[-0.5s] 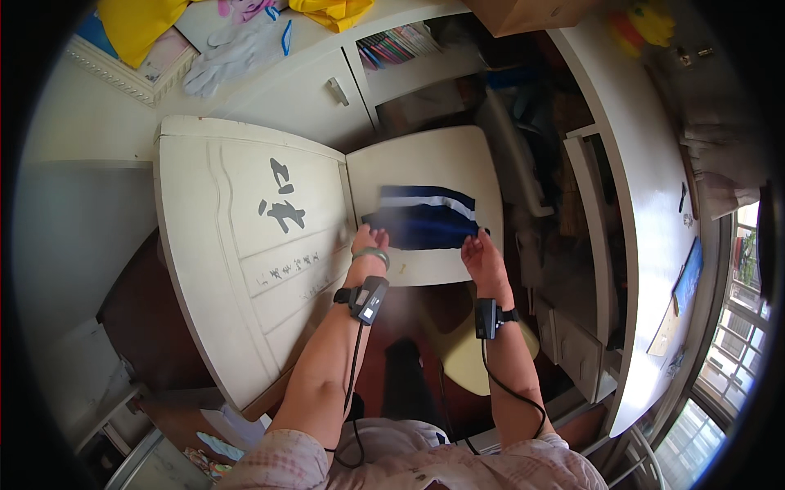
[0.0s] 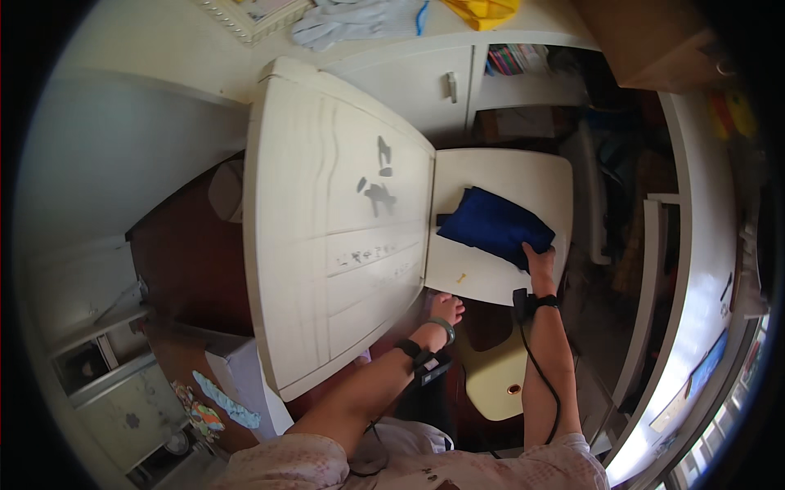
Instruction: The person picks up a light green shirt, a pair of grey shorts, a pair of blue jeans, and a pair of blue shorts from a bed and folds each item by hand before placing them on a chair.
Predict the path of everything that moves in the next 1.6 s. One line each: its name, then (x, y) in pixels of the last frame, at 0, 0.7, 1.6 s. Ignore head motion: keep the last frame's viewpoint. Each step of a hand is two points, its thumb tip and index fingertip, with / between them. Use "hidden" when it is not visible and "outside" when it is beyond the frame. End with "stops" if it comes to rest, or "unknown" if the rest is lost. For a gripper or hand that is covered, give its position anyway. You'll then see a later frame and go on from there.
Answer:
navy blue shorts: (497, 227) (486, 279) (248, 395)
left hand: (452, 293)/(450, 289) (380, 340)/(384, 337) (246, 397)/(255, 385)
right hand: (518, 240)/(542, 237) (491, 328)/(495, 302) (254, 411)/(255, 397)

